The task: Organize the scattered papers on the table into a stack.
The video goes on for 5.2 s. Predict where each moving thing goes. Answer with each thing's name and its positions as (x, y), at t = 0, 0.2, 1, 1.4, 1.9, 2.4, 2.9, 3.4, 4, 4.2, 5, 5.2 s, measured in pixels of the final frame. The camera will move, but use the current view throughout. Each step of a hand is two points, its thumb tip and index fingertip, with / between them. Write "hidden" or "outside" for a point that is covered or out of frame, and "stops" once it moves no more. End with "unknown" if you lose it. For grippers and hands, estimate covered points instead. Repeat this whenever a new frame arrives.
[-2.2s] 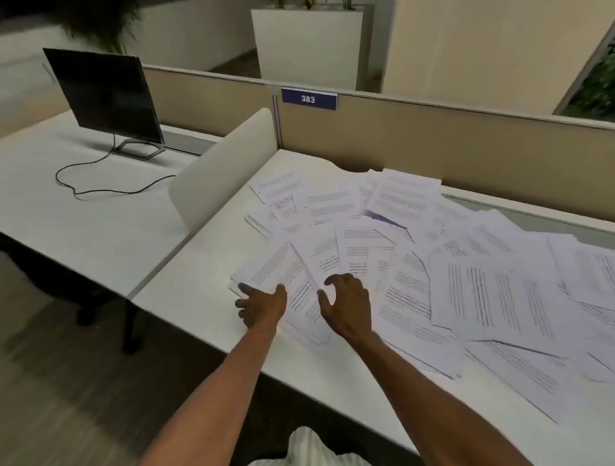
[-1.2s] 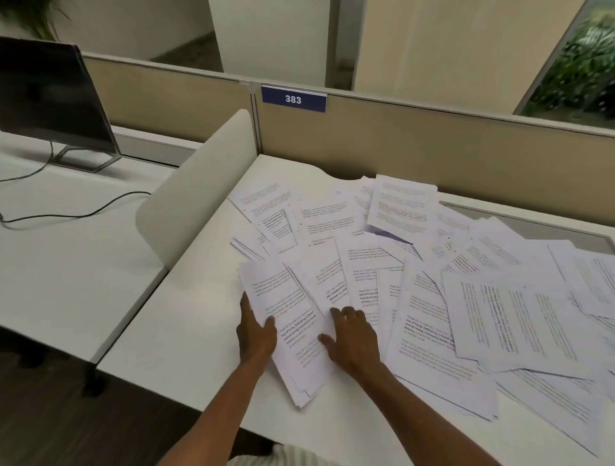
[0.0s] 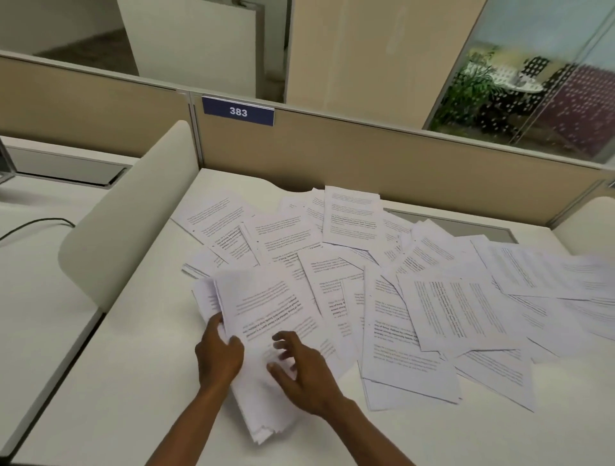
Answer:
stack of printed papers: (261, 351) (253, 348) (327, 334) (317, 344) (295, 340) (307, 354) (294, 356) (289, 362) (289, 362) (290, 363) (260, 361) (252, 362)
printed paper sheet: (279, 317) (260, 334) hidden hidden hidden hidden hidden hidden hidden hidden hidden hidden
printed paper sheet: (399, 338) (399, 338) (399, 338) (399, 338) (399, 338) (401, 323) (312, 336) (287, 362) (286, 362) (287, 363) hidden hidden
printed paper sheet: hidden hidden hidden hidden hidden (423, 338) (423, 338) (423, 338) (406, 339) (380, 343) (286, 355) (275, 356)
left hand: (236, 336)/(223, 314) (216, 324)/(206, 292) (307, 341)/(282, 287) (301, 349)/(304, 331) (275, 343)/(267, 331) (285, 355)/(276, 341) (290, 331)/(293, 336) (260, 354)/(252, 344) (260, 360)/(246, 345) (263, 356)/(250, 343) (219, 365)/(205, 348) (211, 366)/(196, 351)
right hand: (268, 363)/(272, 339) (320, 336)/(323, 327) (358, 355)/(371, 331) (360, 363)/(363, 352) (374, 331)/(396, 315) (393, 338)/(400, 305) (323, 359)/(316, 333) (355, 339)/(366, 325) (371, 330)/(366, 299) (345, 331)/(343, 298) (331, 319)/(346, 299) (336, 316)/(340, 293)

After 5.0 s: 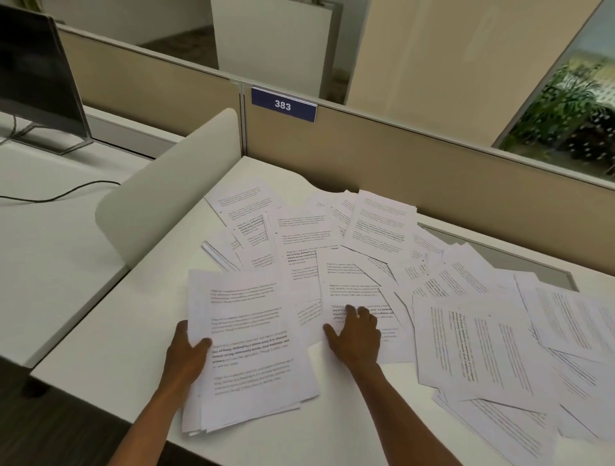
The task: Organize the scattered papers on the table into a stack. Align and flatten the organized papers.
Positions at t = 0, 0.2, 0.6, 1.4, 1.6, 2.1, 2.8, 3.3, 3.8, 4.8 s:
stack of printed papers: (248, 348) (240, 347) (244, 347) (239, 348) (235, 347) (232, 347) (283, 307) (307, 309) (324, 253) (338, 224)
printed paper sheet: (255, 346) (243, 344) (235, 344) hidden hidden hidden hidden hidden hidden hidden
printed paper sheet: (360, 303) (355, 303) (290, 316) (189, 343) (173, 341) hidden hidden hidden hidden hidden
printed paper sheet: hidden hidden (362, 305) (349, 305) (326, 308) (227, 346) hidden hidden hidden hidden
left hand: (208, 340)/(200, 322) (201, 340)/(191, 323) (206, 341)/(205, 310) (201, 346)/(187, 314) (201, 342)/(196, 308) (214, 331)/(198, 308) (245, 302)/(225, 262) (267, 315)/(262, 300) (299, 245)/(294, 249) (313, 245)/(311, 226)
right hand: (327, 325)/(349, 308) (333, 323)/(343, 301) (308, 318)/(313, 297) (322, 325)/(339, 307) (317, 323)/(326, 300) (234, 335)/(256, 318) (316, 310)/(326, 295) (320, 326)/(328, 319) (340, 245)/(351, 235) (347, 242)/(344, 227)

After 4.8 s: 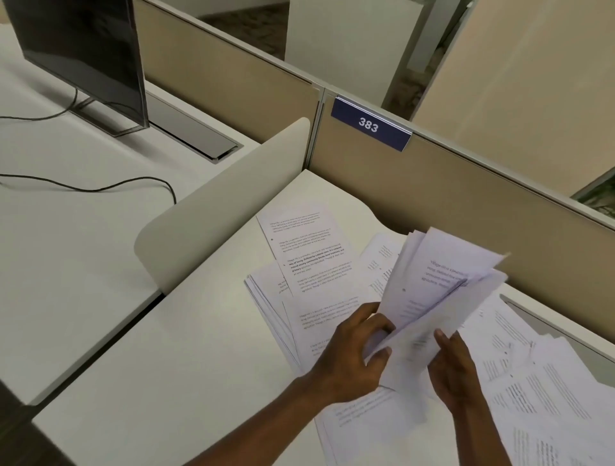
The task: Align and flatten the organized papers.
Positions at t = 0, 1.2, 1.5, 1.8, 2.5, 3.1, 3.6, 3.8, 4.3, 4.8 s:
stack of printed papers: (428, 312) (304, 399) (352, 403) (372, 386) (345, 381) (332, 383) (312, 408) (315, 421) (348, 429) outside
left hand: (398, 348)/(396, 315) (267, 413)/(259, 367) (303, 402)/(305, 371) (337, 388)/(327, 375) (321, 381)/(311, 367) (317, 384)/(299, 366) (302, 389)/(285, 370) (310, 396)/(283, 369) (319, 434)/(310, 381) (311, 446)/(337, 433)
right hand: (428, 329)/(427, 306) (336, 463)/(350, 439) (377, 442)/(401, 423) (395, 388)/(406, 355) (356, 376)/(382, 358) (367, 367)/(379, 343) (336, 407)/(337, 375) (339, 414)/(341, 406) (400, 457)/(407, 457) (389, 462)/(398, 450)

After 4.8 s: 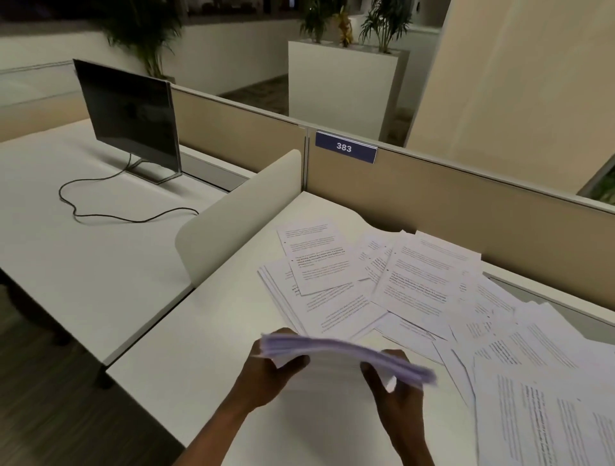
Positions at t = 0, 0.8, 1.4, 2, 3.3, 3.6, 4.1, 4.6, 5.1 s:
stack of printed papers: (341, 370) (326, 295) (304, 282) (316, 291) (315, 270) (313, 282) (320, 280) (316, 289) (355, 289)
printed paper sheet: (317, 258) (317, 258) (298, 234) hidden hidden hidden hidden hidden hidden
left hand: (301, 356)/(314, 334) (310, 308)/(302, 302) (296, 283)/(291, 283) (305, 290)/(298, 291) (280, 264)/(259, 217) (292, 259)/(284, 240) (289, 291)/(283, 268) (292, 295)/(290, 276) (334, 280)/(337, 262)
right hand: (362, 368)/(369, 360) (350, 293)/(357, 279) (320, 273)/(326, 267) (332, 285)/(341, 282) (355, 267)/(368, 266) (342, 261)/(351, 268) (325, 307)/(359, 286) (334, 326)/(348, 310) (370, 309)/(395, 299)

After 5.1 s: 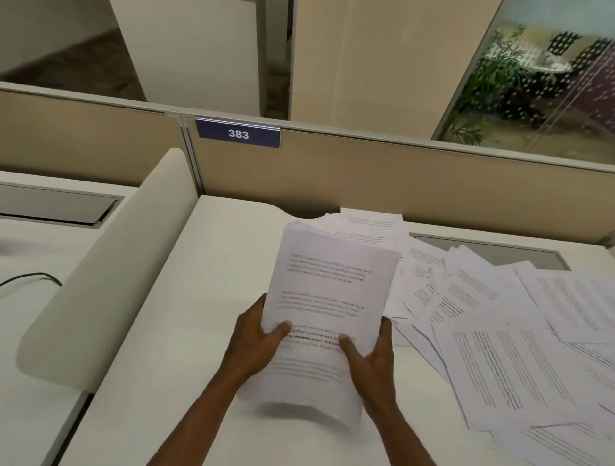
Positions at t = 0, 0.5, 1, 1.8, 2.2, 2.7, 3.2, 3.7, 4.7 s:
stack of printed papers: (319, 322) (378, 273) (379, 270) (361, 282) (339, 309) (363, 327) (390, 311) (380, 312) (394, 325)
left hand: (291, 321)/(287, 298) (357, 257)/(343, 258) (367, 253)/(358, 249) (355, 277)/(337, 255) (326, 314)/(317, 300) (356, 315)/(336, 288) (358, 324)/(356, 293) (347, 329)/(340, 295) (365, 334)/(360, 303)
right hand: (342, 337)/(364, 315) (397, 259)/(400, 260) (386, 257)/(399, 255) (377, 279)/(385, 266) (366, 312)/(374, 287) (385, 327)/(388, 299) (426, 300)/(430, 277) (418, 311)/(450, 278) (416, 335)/(432, 308)

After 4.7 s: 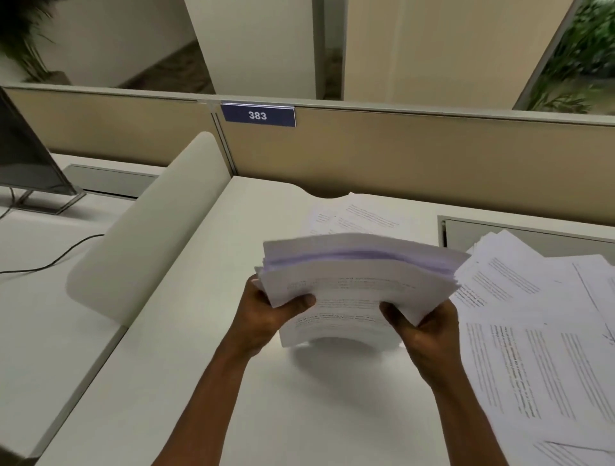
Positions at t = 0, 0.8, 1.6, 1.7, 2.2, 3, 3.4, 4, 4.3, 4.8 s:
stack of printed papers: (351, 293) (331, 337) (322, 337) (322, 335) (335, 332) (356, 243) (355, 245) (325, 252) (325, 257) (327, 261)
left hand: (315, 296)/(310, 265) (286, 325)/(267, 278) (283, 309)/(273, 293) (274, 309)/(263, 279) (292, 310)/(292, 293) (337, 228)/(331, 224) (343, 233)/(333, 223) (301, 245)/(301, 237) (307, 247)/(296, 239) (306, 251)/(307, 240)
right hand: (383, 309)/(401, 282) (355, 372)/(364, 329) (363, 346)/(384, 315) (362, 344)/(386, 307) (361, 345)/(378, 341) (366, 248)/(387, 245) (360, 243)/(386, 245) (342, 258)/(362, 241) (342, 262)/(366, 259) (340, 259)/(369, 260)

